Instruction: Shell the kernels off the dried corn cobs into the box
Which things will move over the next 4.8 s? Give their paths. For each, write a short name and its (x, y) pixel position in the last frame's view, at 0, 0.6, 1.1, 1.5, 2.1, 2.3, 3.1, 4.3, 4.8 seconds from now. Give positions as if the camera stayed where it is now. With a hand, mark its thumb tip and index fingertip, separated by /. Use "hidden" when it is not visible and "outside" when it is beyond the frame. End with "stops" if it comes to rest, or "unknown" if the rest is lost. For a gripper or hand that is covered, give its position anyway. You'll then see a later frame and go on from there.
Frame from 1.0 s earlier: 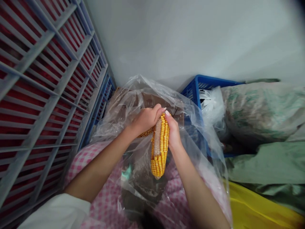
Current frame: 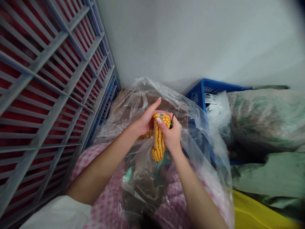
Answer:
yellow dried corn cob: (160, 135) (160, 134) (160, 134) (158, 132) (157, 133) (158, 132) (162, 136) (166, 133) (152, 121)
small green-handled screwdriver: (172, 122) (169, 132) (171, 129) (168, 127) (165, 128) (170, 125) (185, 116) (194, 114) (179, 122)
left hand: (162, 99)/(173, 116) (163, 103)/(171, 116) (159, 104)/(171, 114) (156, 101)/(171, 113) (155, 100)/(169, 112) (153, 99)/(165, 113) (152, 93)/(166, 104) (169, 112)/(175, 116) (148, 105)/(156, 104)
right hand: (157, 120)/(159, 116) (151, 129)/(159, 119) (154, 126)/(160, 118) (152, 126)/(157, 118) (147, 126)/(155, 117) (154, 121)/(158, 113) (177, 113)/(169, 115) (187, 112)/(176, 115) (170, 118)/(162, 117)

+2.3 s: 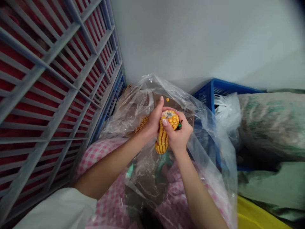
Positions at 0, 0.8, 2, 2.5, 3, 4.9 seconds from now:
yellow dried corn cob: (165, 131) (169, 136) (173, 132) (159, 120) (159, 115) (161, 122)
small green-handled screwdriver: (180, 125) (195, 116) (204, 115) (188, 122) (172, 129) (173, 133)
left hand: (162, 97)/(173, 112) (161, 91)/(175, 103) (178, 111)/(184, 115) (155, 102)/(165, 103) (154, 98)/(164, 99) unknown
right hand: (163, 119)/(166, 112) (187, 113)/(177, 115) (197, 112)/(185, 115) (179, 117)/(169, 116) (157, 131)/(159, 125) (159, 134)/(158, 130)

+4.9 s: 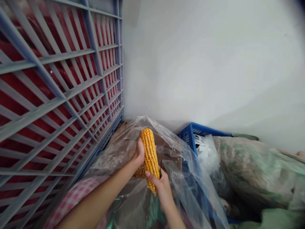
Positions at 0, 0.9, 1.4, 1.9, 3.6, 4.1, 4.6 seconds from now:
yellow dried corn cob: (151, 160) (146, 163) (153, 165) (154, 159) (150, 156) (152, 155) (148, 152)
small green-handled screwdriver: (160, 172) (157, 173) (159, 171) (162, 169) (156, 169) (157, 170) (154, 169)
right hand: (148, 172)/(147, 168) (146, 173)/(145, 170) (153, 176)/(150, 173) (150, 167)/(149, 167) (143, 169)/(147, 167) (145, 169)/(149, 167) (144, 173)/(151, 169)

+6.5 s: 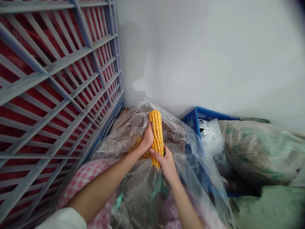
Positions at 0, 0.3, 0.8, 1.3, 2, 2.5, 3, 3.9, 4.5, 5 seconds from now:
yellow dried corn cob: (157, 138) (157, 139) (160, 138) (157, 139) (152, 138) (156, 139) (151, 144) (153, 147) (154, 149) (157, 148)
small green-handled screwdriver: (165, 151) (165, 151) (167, 150) (164, 151) (159, 151) (164, 152) (163, 156) (164, 157) (166, 158) (167, 158)
left hand: (150, 119)/(158, 127) (151, 120)/(158, 128) (150, 115)/(160, 125) (152, 119)/(158, 122) (146, 112)/(157, 120) unknown
right hand: (152, 150)/(153, 146) (152, 151)/(154, 147) (155, 147)/(156, 145) (150, 150)/(154, 146) (145, 152)/(151, 145) (150, 152)/(153, 147) (147, 158)/(149, 152) (151, 160)/(151, 154) (153, 163)/(153, 156) (160, 159)/(157, 156)

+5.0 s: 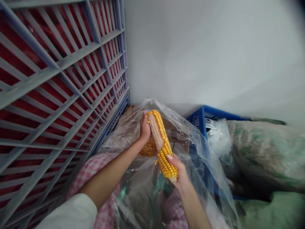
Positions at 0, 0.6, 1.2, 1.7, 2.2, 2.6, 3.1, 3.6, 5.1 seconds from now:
yellow dried corn cob: (161, 146) (159, 148) (175, 140) (171, 140) (172, 140) (168, 137) (156, 135) (157, 137) (161, 136)
small green-handled screwdriver: (171, 155) (171, 155) hidden hidden hidden (176, 149) (161, 151) (163, 151) (168, 148)
right hand: (164, 157)/(161, 153) (158, 160)/(158, 154) (174, 143)/(170, 143) (172, 145)/(168, 145) (173, 144)/(168, 143) (162, 146)/(164, 144) (150, 150)/(158, 144) (151, 149)/(154, 145) (154, 147)/(156, 144)

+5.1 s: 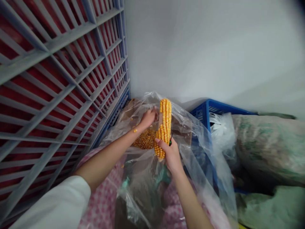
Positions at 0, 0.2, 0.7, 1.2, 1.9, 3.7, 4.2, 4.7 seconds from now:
yellow dried corn cob: (163, 129) (168, 131) (172, 131) (179, 133) (178, 131) (206, 130) (171, 135) (157, 133)
small green-handled screwdriver: (171, 141) (174, 141) hidden hidden hidden hidden hidden (165, 146)
large clear plastic bag: (164, 157) (164, 157) (164, 157) (166, 157) (167, 156) (170, 150) (167, 146) (167, 146)
right hand: (156, 140)/(158, 137) (163, 137)/(163, 137) (168, 137)/(168, 136) (175, 139)/(173, 137) (175, 137)/(172, 136) (202, 130)/(199, 134) (169, 139)/(166, 139) (153, 146)/(159, 141)

